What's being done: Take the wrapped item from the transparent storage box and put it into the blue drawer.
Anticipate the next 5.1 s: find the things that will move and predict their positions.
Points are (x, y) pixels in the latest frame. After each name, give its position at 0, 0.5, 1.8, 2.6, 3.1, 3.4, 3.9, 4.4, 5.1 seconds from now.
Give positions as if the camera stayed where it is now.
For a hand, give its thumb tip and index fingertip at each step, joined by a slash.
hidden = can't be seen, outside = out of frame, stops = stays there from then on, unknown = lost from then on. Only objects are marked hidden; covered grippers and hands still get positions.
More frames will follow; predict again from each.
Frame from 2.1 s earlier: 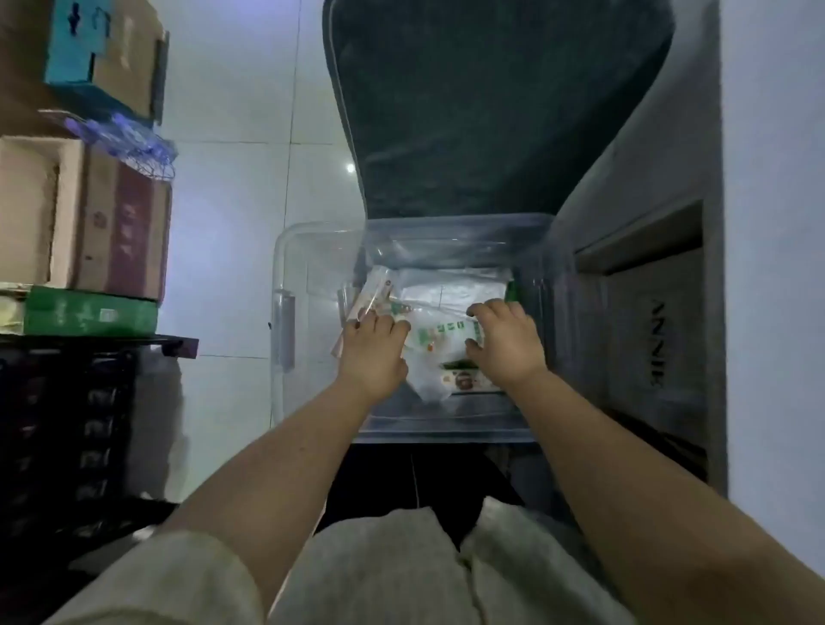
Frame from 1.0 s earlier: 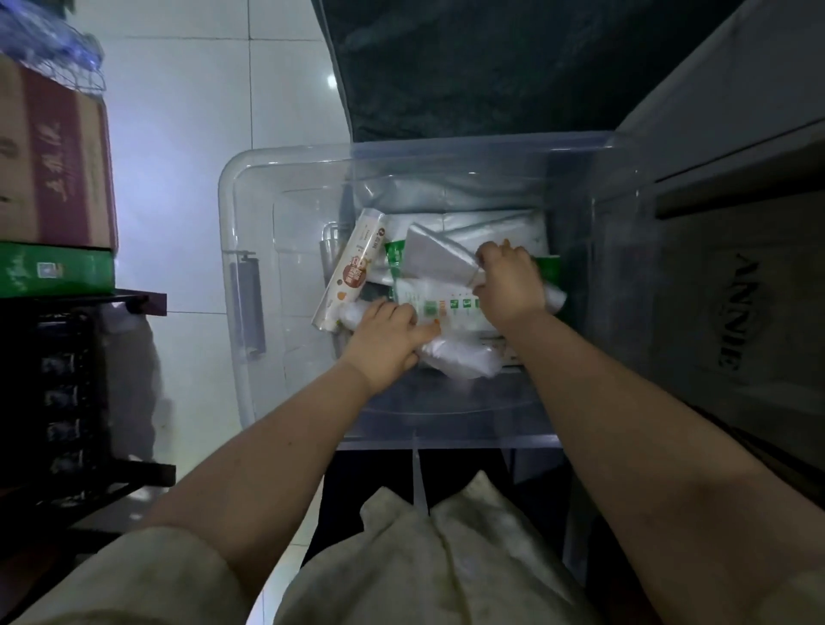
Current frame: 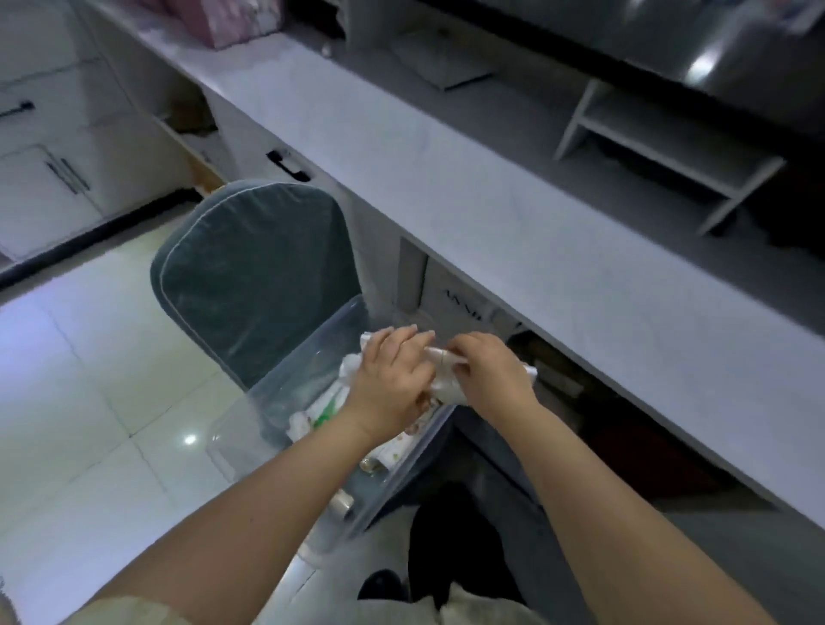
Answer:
wrapped bundle of clear plastic bags: (442, 366) outside outside outside outside outside outside outside outside
left hand: (420, 389)/(420, 376) outside outside outside outside outside outside outside outside
right hand: (458, 359)/(446, 346) outside outside outside outside outside outside outside outside

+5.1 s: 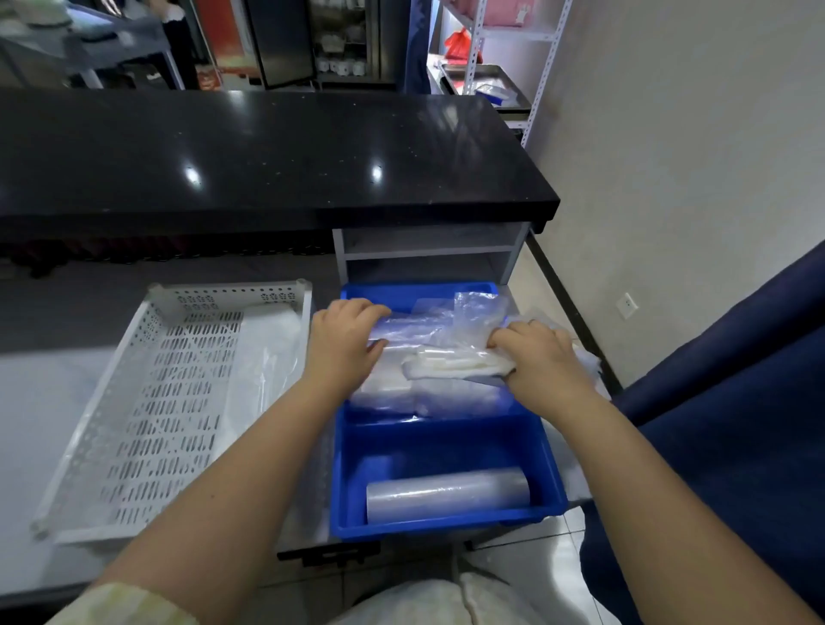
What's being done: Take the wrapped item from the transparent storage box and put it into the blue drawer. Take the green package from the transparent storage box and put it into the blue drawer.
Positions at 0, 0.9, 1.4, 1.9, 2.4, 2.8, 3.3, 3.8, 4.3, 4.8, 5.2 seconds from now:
crumpled clear plastic bags: (483, 358) (429, 389) stops
left hand: (385, 343)/(384, 312) (415, 390)/(414, 367) (413, 383)/(407, 351) outside outside outside outside outside outside outside outside
right hand: (492, 366)/(487, 349) (451, 392)/(445, 387) (438, 372)/(434, 348) (16, 484)/outside outside outside outside outside outside outside outside

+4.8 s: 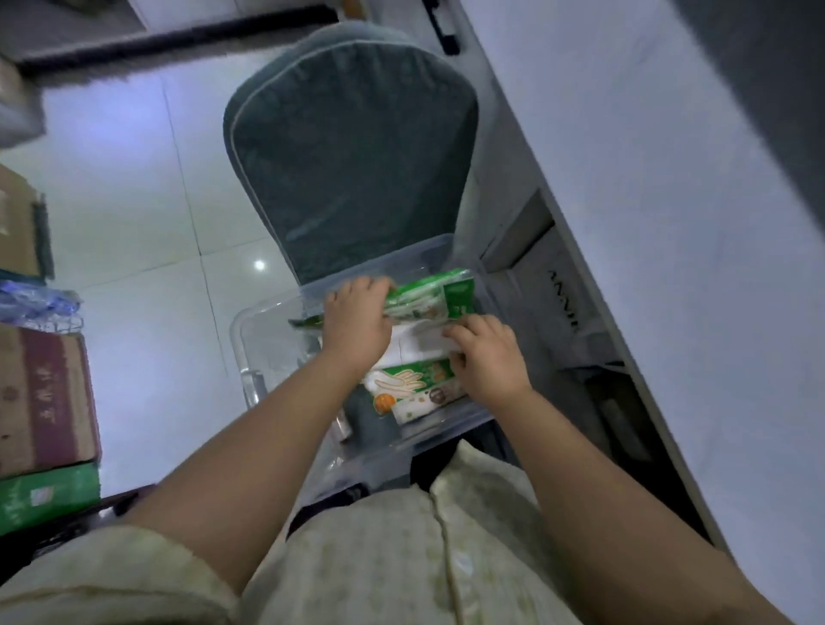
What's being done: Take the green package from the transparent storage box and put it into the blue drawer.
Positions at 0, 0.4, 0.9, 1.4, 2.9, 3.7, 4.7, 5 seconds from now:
green and white package: (402, 303) (551, 413) outside hidden hidden hidden outside outside
left hand: (380, 315)/(390, 288) (519, 404)/(547, 377) unknown
right hand: (461, 361)/(449, 337) (576, 532)/(589, 502) outside unknown

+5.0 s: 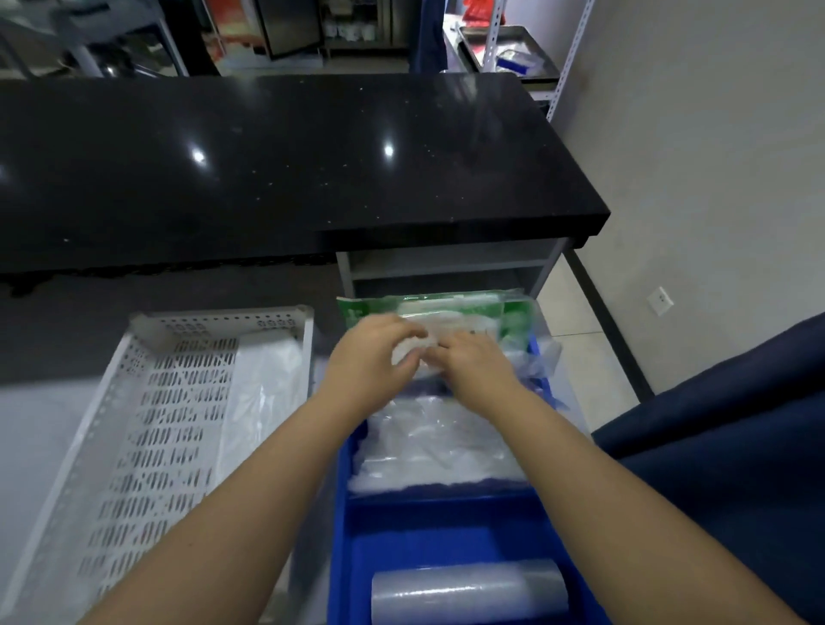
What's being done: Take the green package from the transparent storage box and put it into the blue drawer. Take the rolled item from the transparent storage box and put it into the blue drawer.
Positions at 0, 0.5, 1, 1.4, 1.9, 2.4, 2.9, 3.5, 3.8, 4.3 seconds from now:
thin bunch of clear plastic bags: (483, 367) (441, 389) (441, 378) stops
left hand: (417, 347)/(423, 330) (418, 385)/(421, 382) (396, 368)/(396, 343) (191, 496)/(178, 458) outside outside outside outside outside outside
right hand: (441, 377)/(425, 357) (457, 383)/(463, 385) (431, 369)/(425, 350) (251, 473)/(223, 448) outside outside outside outside outside outside

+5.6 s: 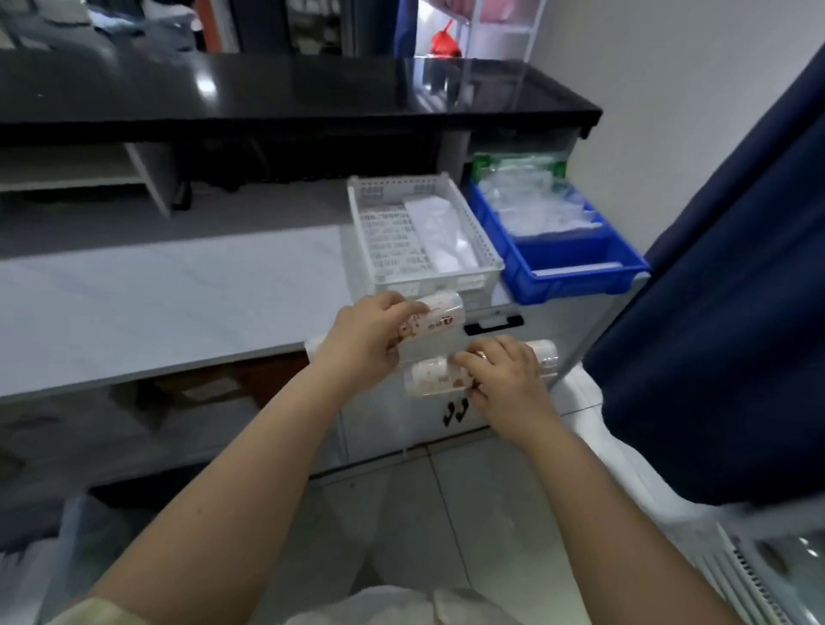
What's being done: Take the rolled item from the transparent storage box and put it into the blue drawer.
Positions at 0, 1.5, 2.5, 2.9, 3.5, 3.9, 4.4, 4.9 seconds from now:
printed roll of plastic bags: (391, 326) (537, 208) (521, 198) (531, 208) (523, 212) (583, 235) (583, 240) hidden
printed roll of plastic bags: (480, 369) (586, 237) (607, 223) (607, 223) (607, 223) (607, 223) (607, 223) hidden
plain roll of cling film: (576, 269) (576, 269) (576, 269) (567, 270) (588, 235) (669, 168) (623, 208) (597, 235)
left hand: (388, 346)/(422, 303) (530, 225)/(544, 198) (518, 218)/(527, 187) (526, 229)/(538, 195) (521, 230)/(531, 199) (577, 251)/(590, 224) (563, 249)/(565, 230) (504, 265)/(496, 247)
right hand: (474, 396)/(462, 362) (569, 261)/(551, 250) (581, 253)/(571, 250) (574, 269)/(560, 265) (591, 251)/(576, 228) (656, 190)/(659, 159) (610, 228)/(605, 202) (541, 248)/(525, 230)

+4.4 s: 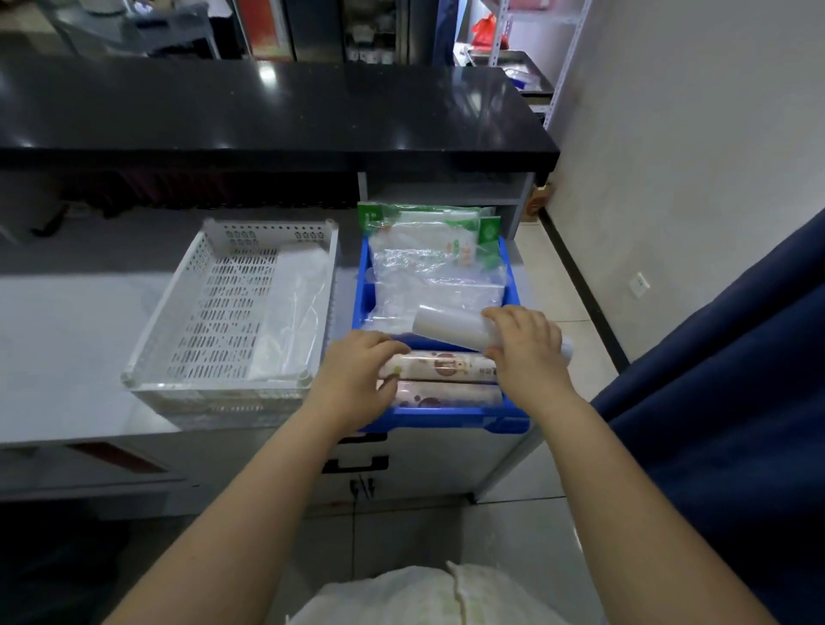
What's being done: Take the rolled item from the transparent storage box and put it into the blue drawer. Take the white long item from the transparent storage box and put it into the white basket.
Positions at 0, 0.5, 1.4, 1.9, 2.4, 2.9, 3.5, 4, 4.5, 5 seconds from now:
plain roll of cling film: (490, 334) (449, 369) stops
long white bundle of folded bags: hidden hidden outside outside outside outside outside outside outside (40, 278)
left hand: (395, 377)/(407, 347) (285, 395)/(286, 365) outside outside outside outside outside outside outside outside/(5, 291)
right hand: (491, 349)/(485, 311) (350, 376)/(330, 347) outside outside outside outside outside outside outside (11, 324)/(55, 284)

